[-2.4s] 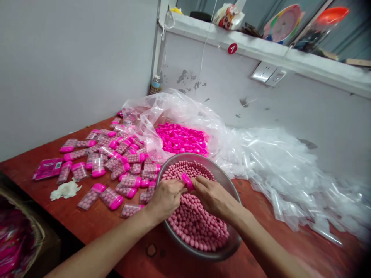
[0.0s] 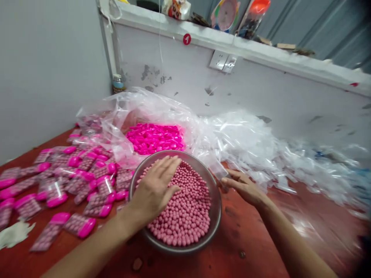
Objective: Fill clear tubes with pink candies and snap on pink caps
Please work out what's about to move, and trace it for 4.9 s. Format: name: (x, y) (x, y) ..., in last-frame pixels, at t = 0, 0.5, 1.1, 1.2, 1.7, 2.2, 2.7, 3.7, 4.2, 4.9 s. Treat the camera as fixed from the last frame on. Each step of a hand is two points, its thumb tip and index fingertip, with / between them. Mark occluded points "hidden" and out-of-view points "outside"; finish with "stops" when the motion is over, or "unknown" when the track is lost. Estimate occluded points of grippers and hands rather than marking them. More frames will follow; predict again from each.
clear plastic tube: (219, 171) (192, 194) (191, 188) (186, 188) (166, 183) (164, 188) (169, 198) (176, 177) (171, 179) (163, 182)
left hand: (177, 184)/(181, 162) (161, 173)/(162, 173) (170, 186)/(173, 176) (178, 191)/(181, 183) (168, 189)/(170, 169) (179, 203)/(176, 183) (178, 218)/(190, 193) (159, 169)/(162, 164) (145, 173)/(149, 166) (152, 177)/(154, 176)
right hand: (221, 180)/(219, 185) (198, 199)/(202, 205) (196, 188)/(197, 197) (193, 188)/(188, 195) (193, 184)/(194, 182) (184, 201)/(177, 185) (176, 239)/(160, 189) (175, 186)/(169, 167) (161, 193)/(153, 190) (162, 199)/(160, 167)

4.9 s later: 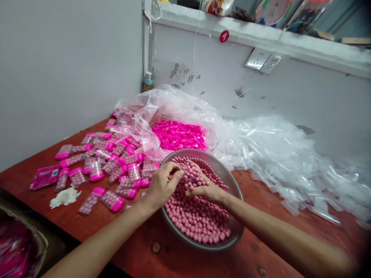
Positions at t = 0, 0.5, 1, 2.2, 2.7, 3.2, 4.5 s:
clear plastic tube: (190, 178) (197, 172) (193, 174) (193, 176) (188, 168) (183, 165) (187, 178)
left hand: (182, 171)/(183, 171) (195, 175)/(198, 173) (192, 171)/(196, 165) (191, 174)/(194, 170) (186, 166)/(190, 163) (183, 164)/(187, 161) (190, 181)/(193, 188)
right hand: (187, 194)/(185, 163) (191, 183)/(195, 158) (196, 182)/(194, 169) (206, 186)/(204, 183) (189, 129)/(187, 131) (179, 127)/(179, 126) (196, 182)/(184, 161)

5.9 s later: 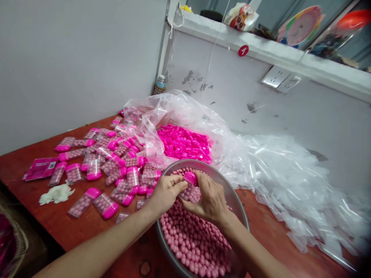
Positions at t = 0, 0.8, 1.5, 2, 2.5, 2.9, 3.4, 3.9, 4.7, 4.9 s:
clear plastic tube: hidden hidden (193, 193) (198, 189) (192, 182) (193, 184) (191, 181) (187, 178) (183, 188) (183, 183)
pink cap: hidden hidden hidden hidden hidden hidden hidden (195, 166) (188, 182) (189, 176)
left hand: (189, 183)/(193, 184) (189, 182)/(192, 184) (175, 162)/(176, 152) (197, 192)/(205, 191) (192, 184)/(197, 178) (192, 188)/(198, 185) (188, 183)/(194, 179) (186, 180)/(192, 175) (186, 189)/(192, 196) (186, 185)/(193, 184)
right hand: (185, 197)/(192, 174) (184, 195)/(188, 169) (197, 197)/(200, 192) (202, 195)/(201, 190) (201, 184)/(200, 179) (187, 151)/(185, 151) (177, 150)/(176, 151) (197, 169)/(192, 167) (197, 190)/(189, 185) (196, 184)/(188, 178)

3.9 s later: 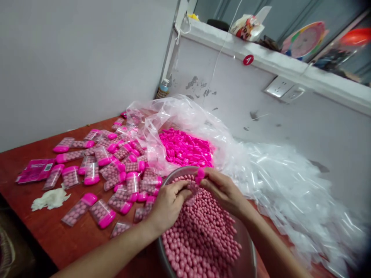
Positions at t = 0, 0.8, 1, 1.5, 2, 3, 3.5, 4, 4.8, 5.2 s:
clear plastic tube: (191, 188) (186, 199) (187, 194) (187, 196) (191, 198) hidden hidden hidden hidden hidden
pink cap: (200, 176) (193, 193) (193, 187) (192, 187) (196, 186) hidden hidden hidden hidden hidden
clear plastic tube: hidden hidden hidden hidden hidden (191, 197) (196, 194) (197, 204) (195, 194) (195, 193)
left hand: (190, 191)/(196, 185) (190, 201)/(196, 208) (190, 197)/(197, 195) (189, 199)/(192, 208) (189, 192)/(194, 185) (151, 141)/(149, 131) (193, 195)/(199, 182) (203, 205)/(207, 201) (195, 196)/(202, 195) (194, 194)/(202, 192)
right hand: (202, 179)/(196, 177) (201, 203)/(194, 197) (200, 195)/(193, 189) (198, 199)/(191, 184) (195, 203)/(197, 178) (194, 200)/(194, 195) (196, 203)/(196, 199) (208, 209)/(198, 199) (179, 152)/(177, 150) (179, 150)/(180, 150)

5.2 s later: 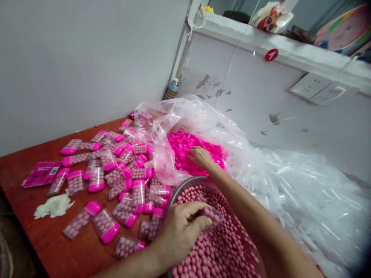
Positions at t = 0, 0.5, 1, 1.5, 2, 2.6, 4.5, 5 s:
clear plastic tube: (212, 216) (206, 207) (208, 220) (207, 216) (210, 221) (208, 234) hidden hidden
pink cap: hidden (219, 195) (228, 217) (216, 215) (222, 202) (220, 237) hidden hidden
pink cap: hidden (203, 187) (204, 241) stops
left hand: (211, 218)/(221, 216) (207, 209)/(212, 202) (210, 220)/(216, 215) (211, 215)/(212, 207) (214, 226)/(218, 218) (216, 238)/(221, 241) (168, 160)/(164, 142) (205, 213)/(212, 207)
right hand: (189, 155)/(189, 155) (223, 198)/(214, 186) (225, 208)/(216, 196) (220, 208)/(216, 198) (225, 210)/(220, 202) (228, 247)/(219, 234) (207, 205)/(205, 197) (211, 210)/(214, 207)

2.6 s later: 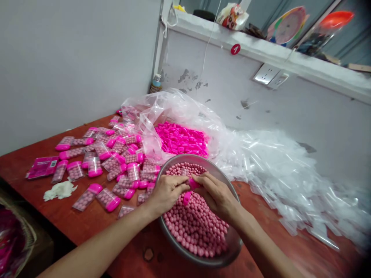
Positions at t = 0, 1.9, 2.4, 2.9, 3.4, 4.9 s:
clear plastic tube: hidden (186, 175) (188, 174) (196, 184) (195, 182) (189, 174)
left hand: (190, 185)/(195, 188) (152, 138)/(149, 127) (185, 175)/(190, 171) (197, 187)/(199, 186) (195, 185)/(198, 181) (189, 176)/(192, 175)
right hand: (198, 188)/(192, 181) (189, 174)/(188, 169) (190, 173)/(193, 172) (200, 190)/(197, 181) (198, 187)/(198, 185) (191, 195)/(190, 197)

